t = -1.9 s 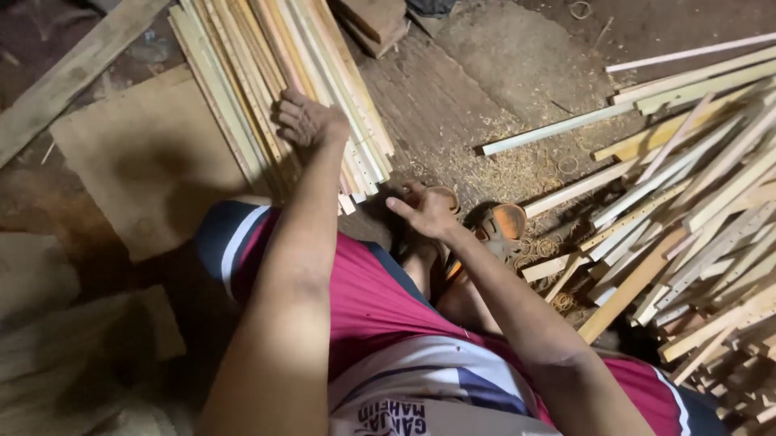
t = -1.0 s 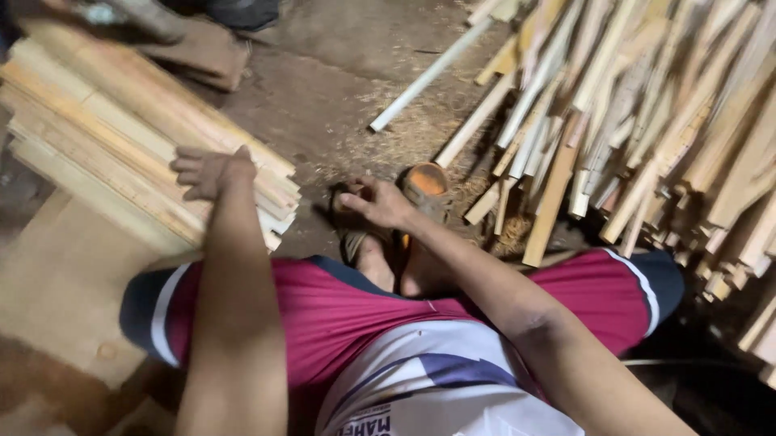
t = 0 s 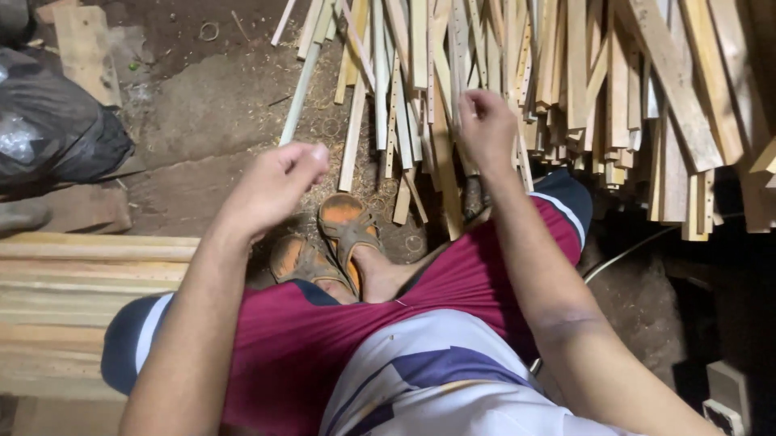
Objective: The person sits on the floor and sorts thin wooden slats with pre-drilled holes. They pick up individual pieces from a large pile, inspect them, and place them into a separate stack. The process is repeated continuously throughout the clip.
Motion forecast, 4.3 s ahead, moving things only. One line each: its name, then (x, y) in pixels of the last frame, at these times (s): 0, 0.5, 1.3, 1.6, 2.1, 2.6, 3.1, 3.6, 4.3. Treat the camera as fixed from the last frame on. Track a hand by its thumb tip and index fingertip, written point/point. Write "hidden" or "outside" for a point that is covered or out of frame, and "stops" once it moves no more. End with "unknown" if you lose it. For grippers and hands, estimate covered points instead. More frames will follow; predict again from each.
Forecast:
bundle of drilled wooden slats: hidden (493, 73) (266, 125) (229, 146) (225, 132) (163, 83) (179, 80) (187, 83) (196, 92)
greenish drilled wooden slat: hidden hidden hidden hidden hidden outside outside outside (307, 9)
left hand: (324, 148)/(330, 155) (370, 117)/(369, 117) (236, 86)/(247, 91) (189, 98)/(211, 101) (189, 87)/(217, 97) (165, 86)/(196, 100) (182, 80)/(210, 98) (192, 85)/(216, 102) (202, 93)/(219, 106)
right hand: (457, 101)/(458, 99) (503, 120)/(487, 133) (365, 225)/(376, 245) (393, 139)/(396, 146) (340, 121)/(342, 128) (323, 39)/(338, 38) (329, 66)/(326, 72) (291, 42)/(314, 45) (315, 94)/(318, 91)

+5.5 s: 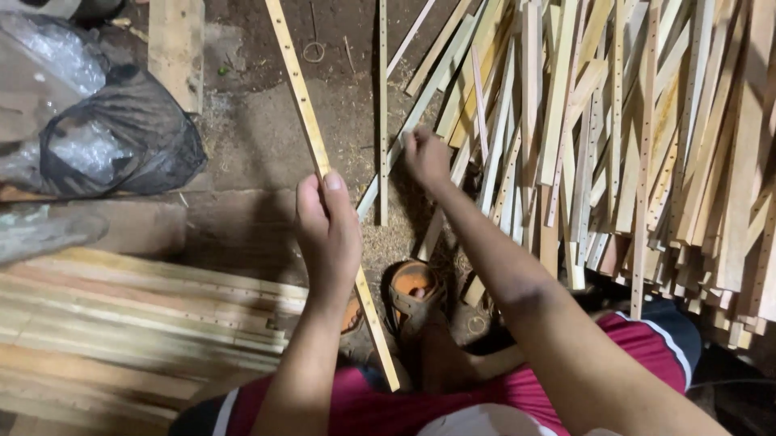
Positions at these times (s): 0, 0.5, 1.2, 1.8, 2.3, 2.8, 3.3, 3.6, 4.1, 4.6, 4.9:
bundle of drilled wooden slats: (325, 172) (322, 162) (346, 174) (342, 175) (344, 173) (336, 175) (333, 200) (345, 206) (325, 196) (349, 193) (374, 199)
tan wooden slat: (436, 48) (446, 15) (440, 99) (408, 139) stops
pale yellow wooden slat: hidden hidden (490, 91) (467, 95) (451, 137) (460, 154) (379, 259) hidden hidden hidden hidden
pinkish drilled wooden slat: hidden hidden hidden hidden hidden hidden hidden hidden (525, 110) (537, 165) (499, 193)
left hand: (335, 179)/(341, 186) (330, 173)/(337, 181) (355, 177)/(354, 183) (349, 179)/(346, 180) (349, 175)/(347, 177) (341, 172)/(347, 173) (307, 176)/(322, 173) (341, 179)/(358, 188) (354, 173)/(345, 177) (382, 177)/(370, 185) (406, 189)/(396, 190)
right hand: (402, 137)/(407, 145) (407, 78)/(415, 85) (414, 205)/(426, 190) (421, 158)/(439, 160) (398, 209)/(421, 203) (413, 223)/(419, 214) (377, 333)/(367, 309) (379, 355)/(405, 357) (529, 179)/(536, 169) (564, 160)/(539, 166) (498, 205)/(477, 195)

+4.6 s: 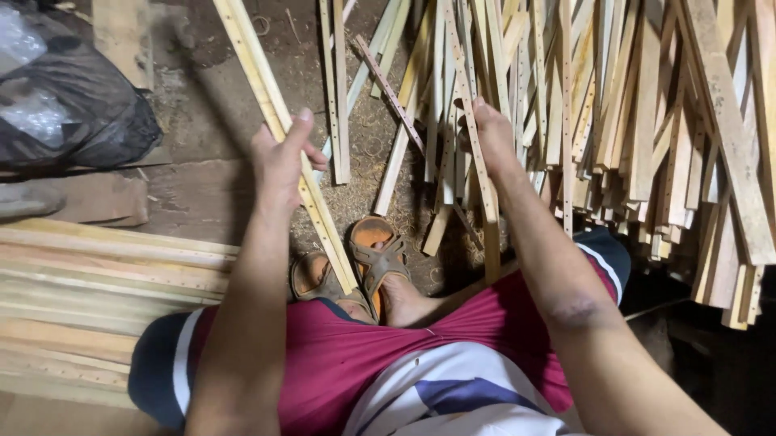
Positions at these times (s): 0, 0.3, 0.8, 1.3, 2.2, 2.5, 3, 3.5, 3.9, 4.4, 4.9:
bundle of drilled wooden slats: (279, 127) (303, 133) (326, 151) (297, 145) (305, 152) (315, 157) (308, 161) (312, 142) (321, 134) (320, 135) (331, 142)
pinkish drilled wooden slat: (468, 109) (417, 120) (338, 150) hidden hidden hidden hidden hidden hidden hidden hidden
yellow drilled wooden slat: hidden hidden hidden hidden (452, 175) (425, 177) hidden hidden hidden hidden hidden
left hand: (306, 108)/(301, 122) (329, 117)/(327, 128) (348, 136)/(347, 151) (321, 117)/(317, 125) (324, 124)/(319, 132) (340, 128)/(337, 141) (335, 131)/(308, 134) (346, 136)/(297, 141) (346, 139)/(338, 151) (346, 133)/(343, 149) (348, 129)/(361, 135)
right hand: (490, 101)/(471, 110) (414, 127)/(401, 127) (353, 216)/(347, 203) (475, 155)/(491, 140) (446, 204)/(445, 198) (410, 221)/(421, 210) (493, 148)/(483, 148) (496, 136)/(490, 133) (470, 142)/(477, 138) (478, 135)/(484, 140) (469, 155)/(475, 151)

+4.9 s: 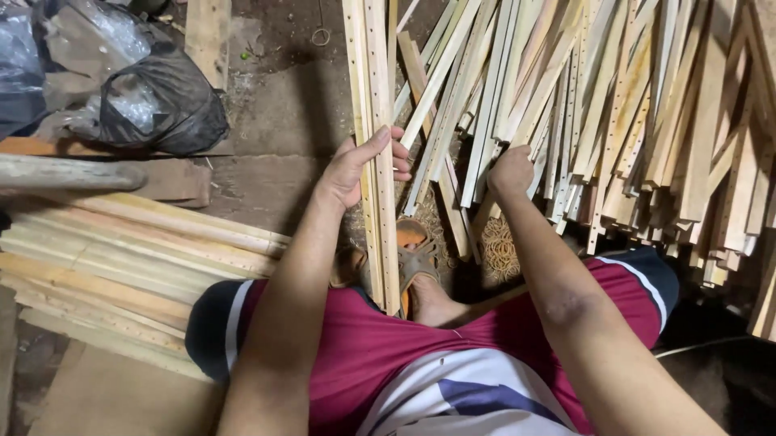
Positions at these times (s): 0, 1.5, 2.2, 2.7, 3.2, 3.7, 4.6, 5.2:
bundle of drilled wooden slats: (375, 139) (354, 136) (324, 135) (310, 150) (311, 238) (285, 157) (328, 135) (322, 132)
left hand: (392, 128)/(403, 135) (372, 121)/(365, 127) (300, 107)/(336, 106) (310, 131)/(306, 108) (277, 186)/(304, 149) (277, 118)/(299, 129) (335, 110)/(335, 78) (337, 97)/(332, 80)
right hand: (508, 166)/(515, 162) (388, 212)/(386, 200) (381, 252)/(388, 246) (391, 263)/(394, 261) (386, 344)/(391, 331) (416, 244)/(423, 236) (386, 205)/(384, 216) (407, 201)/(424, 217)

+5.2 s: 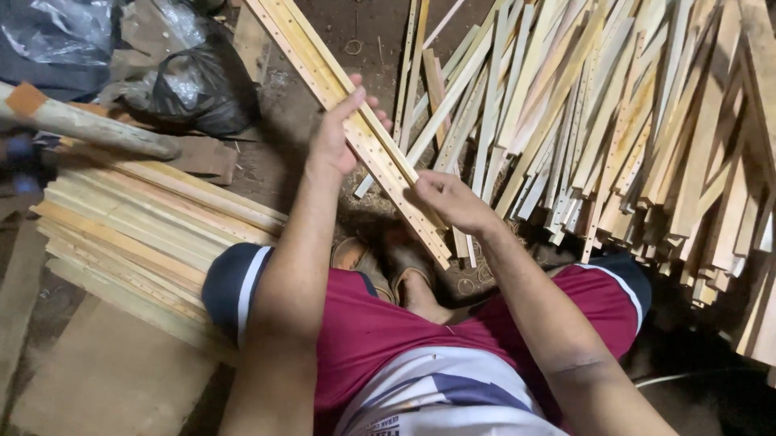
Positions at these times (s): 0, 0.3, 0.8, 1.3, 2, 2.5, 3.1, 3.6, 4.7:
bundle of drilled wooden slats: (348, 119) (352, 107) (321, 110) (350, 97) (364, 110) (348, 118) (340, 124) (354, 121) (341, 105)
pale pink drilled slat: hidden hidden hidden (516, 110) (473, 115) (363, 121) (355, 123) (368, 120) hidden
gray-white drilled slat: hidden hidden (470, 119) (470, 119) (470, 119) (470, 119) (463, 127) (471, 134) (340, 105)
left hand: (365, 91)/(362, 78) (369, 88)/(365, 76) (348, 97)/(345, 94) (379, 106)/(374, 99) (391, 111)/(385, 113) (378, 126)/(376, 120) (367, 132)/(363, 125) (382, 135)/(374, 124) (367, 114)/(371, 105)
right hand: (416, 185)/(431, 205) (495, 170)/(447, 166) (430, 195)/(432, 196) (482, 151)/(480, 154) (454, 184)/(452, 177) (440, 183)/(437, 187) (425, 193)/(428, 201) (424, 198)/(429, 204) (376, 246)/(417, 170)

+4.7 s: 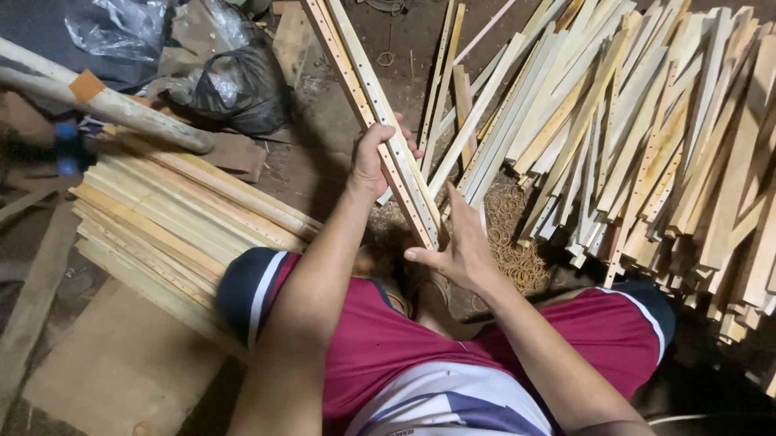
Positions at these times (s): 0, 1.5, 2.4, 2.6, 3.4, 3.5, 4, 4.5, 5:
bundle of drilled wooden slats: (373, 115) (362, 158) (416, 154) (447, 157) (476, 151) (476, 149) (405, 132) (331, 154) (426, 143)
rubber band: hidden hidden (501, 196) (517, 144) (582, 132) (581, 126) (392, 20) (261, 123) hidden
left hand: (397, 125)/(401, 117) (354, 80)/(356, 97) (446, 165)/(440, 147) (475, 173)/(469, 151) (462, 189)/(461, 165) (457, 186)/(463, 153) (434, 88)/(428, 79) (444, 226)/(449, 139) (441, 186)/(427, 156)
right hand: (398, 255)/(442, 183) (407, 279)/(405, 248) (499, 195)/(508, 202) (516, 146)/(524, 147) (598, 90)/(590, 82) (583, 81)/(576, 87) (461, 180)/(461, 136) (453, 239)/(466, 220) (499, 230)/(500, 229)

